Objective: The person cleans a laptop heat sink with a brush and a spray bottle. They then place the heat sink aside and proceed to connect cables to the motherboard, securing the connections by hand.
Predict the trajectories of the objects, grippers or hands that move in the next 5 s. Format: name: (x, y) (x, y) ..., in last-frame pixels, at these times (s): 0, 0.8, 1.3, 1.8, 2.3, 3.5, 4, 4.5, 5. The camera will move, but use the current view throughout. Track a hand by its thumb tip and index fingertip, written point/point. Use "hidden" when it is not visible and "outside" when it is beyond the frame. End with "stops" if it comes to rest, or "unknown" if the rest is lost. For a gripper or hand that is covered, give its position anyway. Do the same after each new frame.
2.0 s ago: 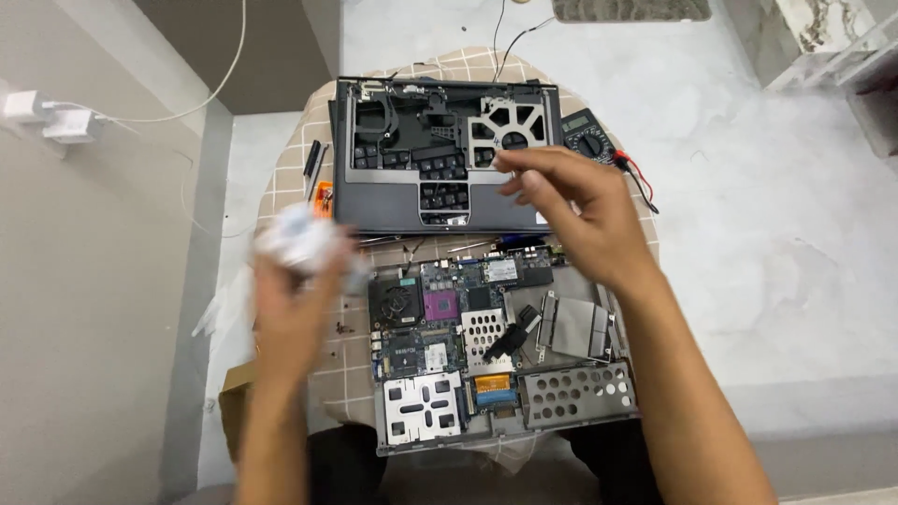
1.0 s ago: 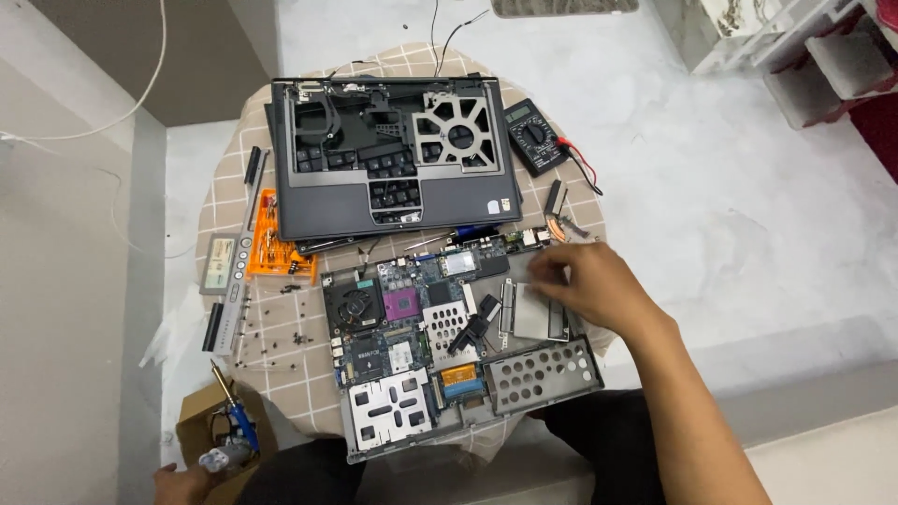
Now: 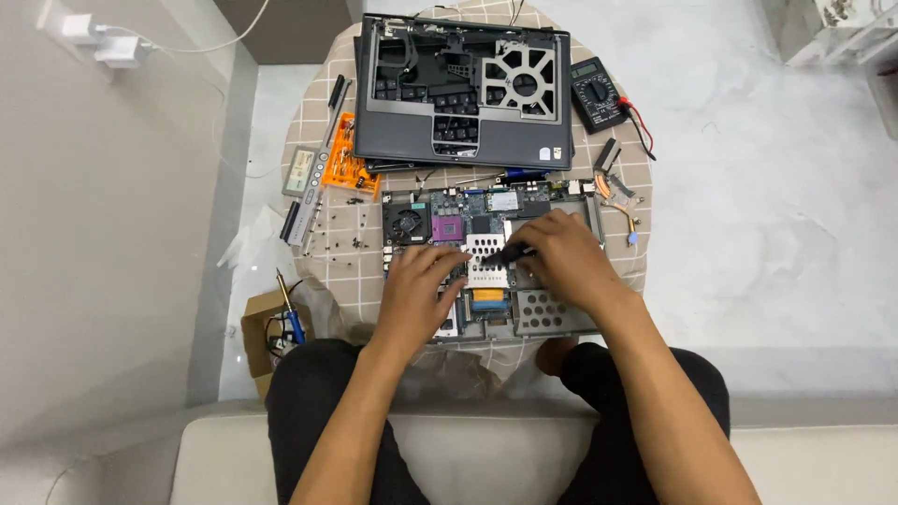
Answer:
perforated metal card reader with orange ribbon cable: (485, 265) (481, 276) (478, 301) (477, 292) (476, 283) (435, 310) stops
small black laptop speaker: (507, 255) (544, 235) (545, 248) stops
left hand: (461, 285)/(471, 257) (502, 324)/(486, 264) (425, 291)/(461, 286) (439, 309)/(432, 281) (394, 303)/(373, 257) (437, 340)/(449, 315) (439, 340)/(449, 317) (438, 339)/(444, 323) (428, 371)/(446, 315)
right hand: (526, 261)/(514, 243) (539, 250)/(560, 225) (487, 305)/(487, 283) (489, 290)/(492, 280) (496, 272)/(484, 272) (470, 315)/(467, 303) (474, 317)/(474, 312) (482, 323)/(477, 312) (473, 322)/(471, 305)

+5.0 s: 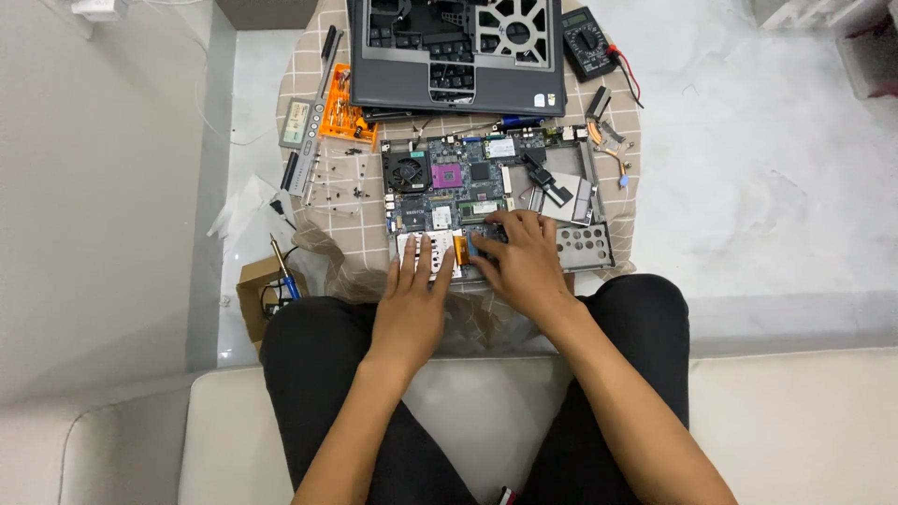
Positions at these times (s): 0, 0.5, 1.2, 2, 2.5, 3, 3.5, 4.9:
left hand: (435, 306)/(450, 253) (438, 305)/(443, 246) (447, 303)/(435, 253) (415, 261)/(403, 237) (422, 257)/(400, 232) (423, 259)/(394, 238) (406, 258)/(394, 247) (412, 264)/(394, 255)

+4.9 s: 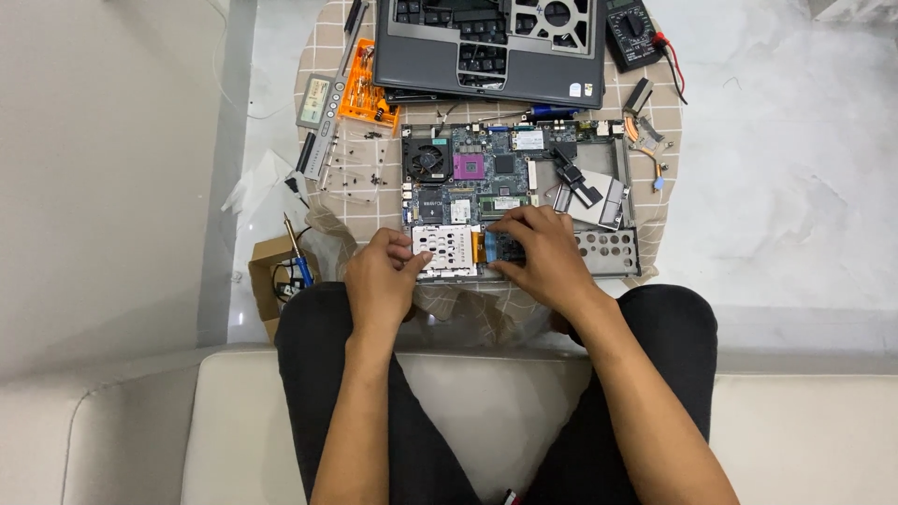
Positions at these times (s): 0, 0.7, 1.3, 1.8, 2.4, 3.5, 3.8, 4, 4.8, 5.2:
left hand: (428, 257)/(409, 247) (426, 255)/(414, 242) (411, 276)/(404, 245) (419, 278)/(408, 247) (425, 275)/(412, 256) (431, 255)/(412, 244) (432, 255)/(415, 243) (431, 251)/(420, 241) (424, 246)/(416, 235) (424, 247)/(417, 238)

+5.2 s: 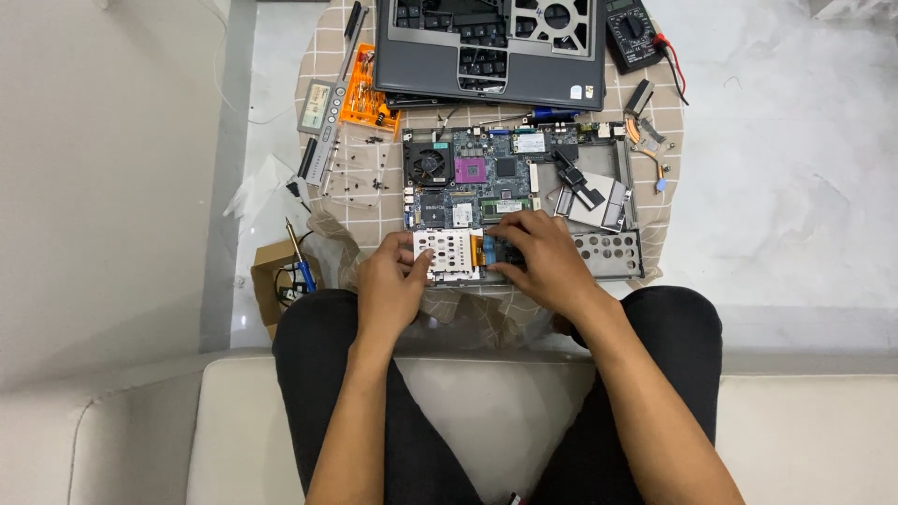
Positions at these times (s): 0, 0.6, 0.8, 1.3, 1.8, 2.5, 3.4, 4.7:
left hand: (424, 251)/(417, 242) (424, 251)/(416, 243) (424, 252)/(416, 243) (424, 252)/(416, 244) (425, 251)/(417, 243) (437, 252)/(414, 244) (441, 261)/(413, 252) (449, 262)/(418, 255)
right hand: (494, 267)/(492, 236) (492, 268)/(490, 237) (493, 268)/(491, 237) (496, 270)/(494, 240) (495, 269)/(492, 241) (495, 270)/(492, 244) (463, 310)/(488, 249) (486, 301)/(484, 255)

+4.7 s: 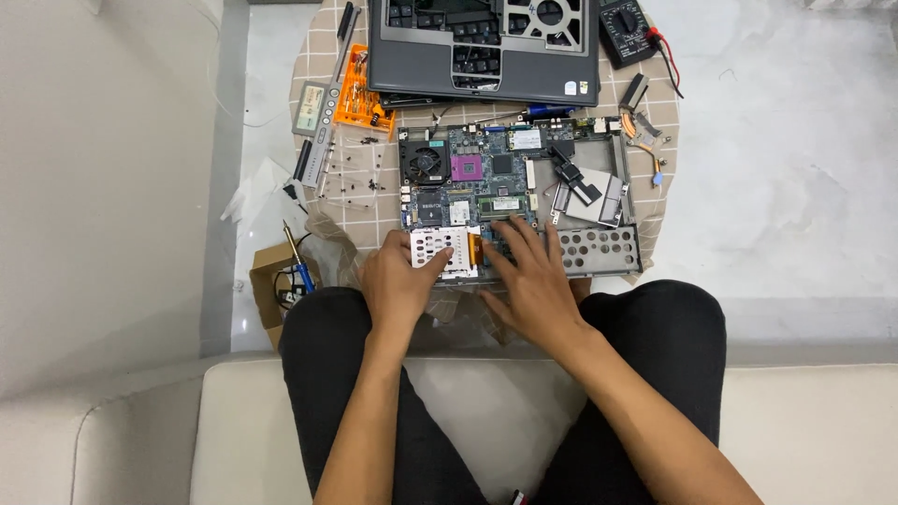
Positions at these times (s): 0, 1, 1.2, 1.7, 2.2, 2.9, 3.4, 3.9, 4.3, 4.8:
small black laptop speaker: (572, 177) (572, 177) (572, 177) (584, 173) (529, 211) (507, 260) (503, 269) (499, 269) (504, 272) (512, 270)
left hand: (447, 255)/(415, 249) (448, 253)/(405, 236) (450, 255)/(417, 245) (464, 173)/(461, 167) (504, 211)/(494, 181) (484, 272)/(492, 258) (482, 282)/(488, 271) (475, 291)/(480, 285) (496, 320)/(499, 284) (509, 321)/(507, 279)
right hand: (485, 293)/(482, 247) (482, 299)/(487, 248) (488, 288)/(495, 246) (582, 187)/(595, 167) (537, 223)/(533, 200) (529, 271)/(519, 258) (526, 282)/(521, 275) (522, 280)/(517, 274) (532, 289)/(515, 280) (579, 265)/(569, 251)

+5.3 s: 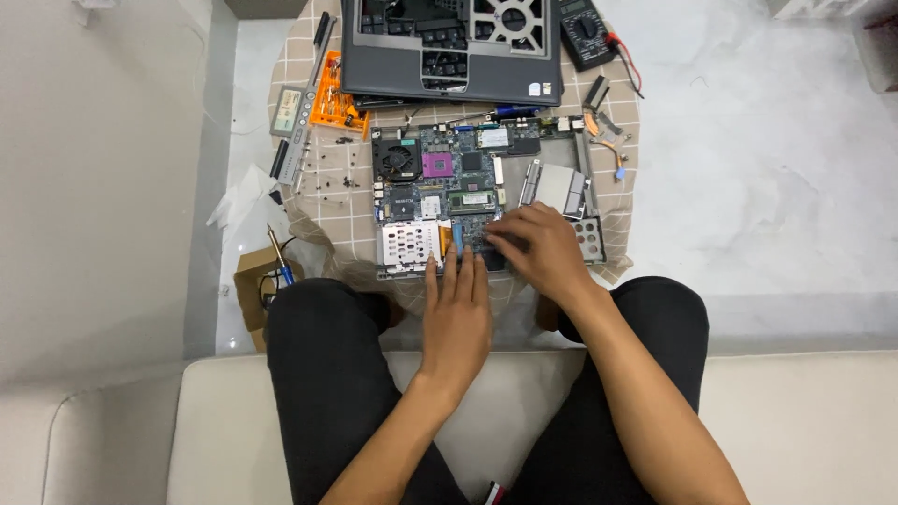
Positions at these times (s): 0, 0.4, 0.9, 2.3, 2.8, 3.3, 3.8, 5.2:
right hand: (490, 238)/(487, 231) (473, 238)/(471, 233) (470, 235)/(467, 232) (470, 237)/(467, 235) (467, 234)/(466, 230) (470, 225)/(473, 227) (469, 230)/(471, 230) (464, 234)/(461, 232)

